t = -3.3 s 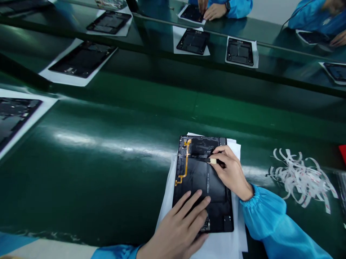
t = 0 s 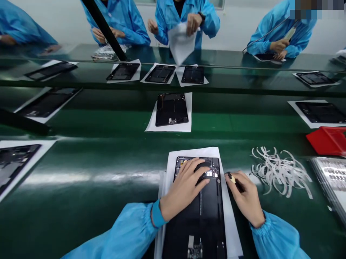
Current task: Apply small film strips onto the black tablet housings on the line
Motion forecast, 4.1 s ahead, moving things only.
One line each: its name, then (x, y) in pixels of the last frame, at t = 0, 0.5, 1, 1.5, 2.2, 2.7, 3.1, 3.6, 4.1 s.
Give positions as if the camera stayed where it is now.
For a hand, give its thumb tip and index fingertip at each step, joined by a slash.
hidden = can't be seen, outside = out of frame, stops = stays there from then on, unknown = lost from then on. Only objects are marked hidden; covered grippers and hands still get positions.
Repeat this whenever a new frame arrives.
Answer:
black tweezers with cream band: (233, 179) (243, 179) (238, 180) (234, 181) (238, 181) (239, 182) (249, 179) (206, 182) outside
left hand: (207, 179)/(210, 169) (210, 175)/(213, 177) (207, 177)/(209, 180) (208, 177)/(209, 180) (207, 177)/(209, 180) (206, 177)/(208, 179) (208, 177)/(208, 175) (190, 238)/(193, 242) (203, 256)/(208, 252)
right hand: (227, 178)/(224, 179) (237, 175)/(227, 176) (222, 176)/(222, 175) (219, 179)/(219, 179) (223, 178)/(223, 179) (225, 179)/(225, 181) (240, 174)/(231, 175) (204, 188)/(203, 189) outside/(199, 251)

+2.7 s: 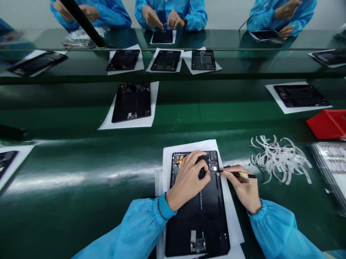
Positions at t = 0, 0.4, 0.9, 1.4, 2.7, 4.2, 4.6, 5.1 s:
black tweezers with cream band: (240, 174) (250, 171) (205, 177) outside (296, 176) (208, 169) stops
small film strip: hidden hidden hidden (201, 239) hidden (207, 195) (206, 194) (206, 191)
left hand: (205, 171)/(207, 173) (207, 171)/(207, 169) (191, 236)/(194, 238) (204, 253)/(210, 247) outside (212, 246)/(216, 229) (213, 247)/(215, 229) (217, 249)/(211, 223)
right hand: (225, 172)/(225, 173) (240, 167)/(231, 168) (203, 184)/(202, 184) outside/(201, 251) (303, 175)/(293, 157) (202, 172)/(202, 172) stops

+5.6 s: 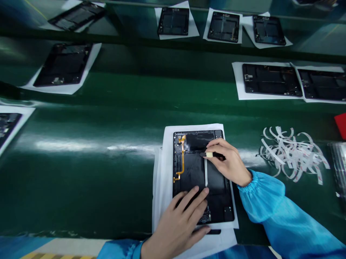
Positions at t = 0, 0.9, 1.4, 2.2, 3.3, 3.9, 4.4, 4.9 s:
black tablet housing: (202, 176) (202, 176) (202, 176) (204, 181) (152, 63) (121, 54) stops
white protective sheet: (199, 177) (199, 177) (199, 177) (199, 184) (153, 68) (117, 58) stops
black tablet housing: (271, 80) (271, 80) (271, 80) (271, 80) (271, 80) (238, 65) (193, 164) (196, 181)
white protective sheet: (268, 81) (268, 81) (268, 81) (268, 81) (268, 81) (230, 72) (186, 171) (196, 185)
black tweezers with cream band: (211, 155) (214, 159) (214, 158) (238, 170) (235, 145) (240, 140) (248, 152) (249, 161)
left hand: (211, 227)/(207, 204) (211, 224)/(206, 204) (212, 238)/(204, 195) (166, 167)/(164, 162) (136, 51)/(130, 48) (206, 69)/(204, 72) (188, 179)/(185, 158) unknown
right hand: (209, 154)/(204, 155) (207, 154)/(202, 154) (208, 151)/(203, 147) (227, 169)/(230, 175) (230, 138)/(224, 144) (234, 134)/(227, 140) (236, 151)/(230, 147) (239, 160)/(231, 160)

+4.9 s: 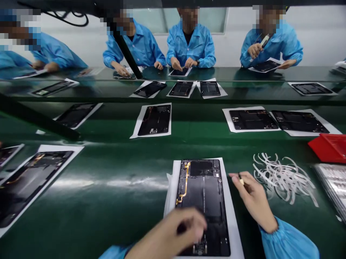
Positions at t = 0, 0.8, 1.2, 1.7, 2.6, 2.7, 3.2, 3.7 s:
black tweezers with cream band: (241, 181) (238, 180) (239, 179) (234, 177) (241, 176) (241, 174) (205, 173) outside
right hand: (233, 180)/(229, 182) (225, 177)/(224, 179) (225, 176)/(224, 178) (221, 175)/(220, 177) (232, 174)/(228, 178) (232, 171)/(224, 176) (205, 178)/(204, 179) (221, 246)/(204, 235)

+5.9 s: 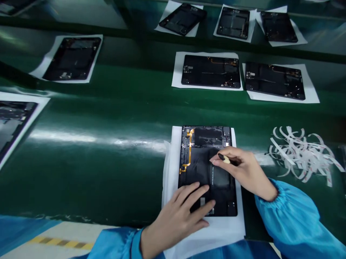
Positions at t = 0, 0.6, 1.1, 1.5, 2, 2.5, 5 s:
black tablet housing: (207, 170) (207, 170) (207, 170) (207, 170) (207, 170) (207, 170) (196, 152)
white protective sheet: (205, 182) (205, 182) (205, 182) (205, 182) (205, 182) (205, 182) (185, 150)
black tweezers with cream band: (225, 159) (219, 154) (218, 155) (218, 154) (219, 153) (216, 153) hidden
left hand: (209, 218)/(213, 203) (210, 220)/(214, 203) (209, 220)/(214, 203) (210, 219)/(211, 202) (210, 220)/(209, 200) (211, 220)/(210, 200) (182, 150)/(184, 149)
right hand: (213, 162)/(215, 161) (214, 154)/(212, 154) (215, 154)/(211, 154) (216, 153)/(211, 153) stops

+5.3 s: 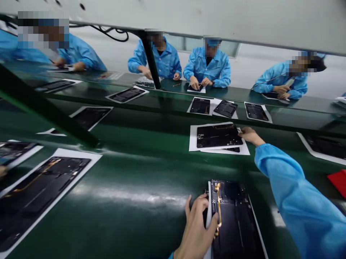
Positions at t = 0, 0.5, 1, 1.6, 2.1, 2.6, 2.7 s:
black tablet housing: (234, 223) (238, 223) (213, 211) (206, 136) stops
white protective sheet: (230, 225) (233, 225) (207, 214) (204, 143) stops
black tablet housing: (218, 135) (213, 138) (210, 136) (318, 132) (285, 194) (254, 254) (248, 255)
white protective sheet: (216, 137) (210, 139) (208, 137) (321, 128) (283, 190) (248, 248) (244, 249)
white protective sheet: (238, 150) (238, 150) (236, 148) (345, 121) hidden hidden hidden
black tweezers with cream band: hidden hidden hidden outside (310, 169) (266, 180) (277, 178)
small film strip: (240, 229) (244, 231) (214, 197) hidden hidden hidden hidden
left hand: (212, 214)/(213, 209) (217, 208)/(210, 208) (191, 184)/(182, 181) (199, 121)/(197, 121) (247, 201)/(258, 211) outside/(209, 227) outside/(206, 230)
right hand: (237, 132)/(240, 131) (231, 140)/(233, 139) (224, 135)/(224, 136) (332, 144)/outside unknown

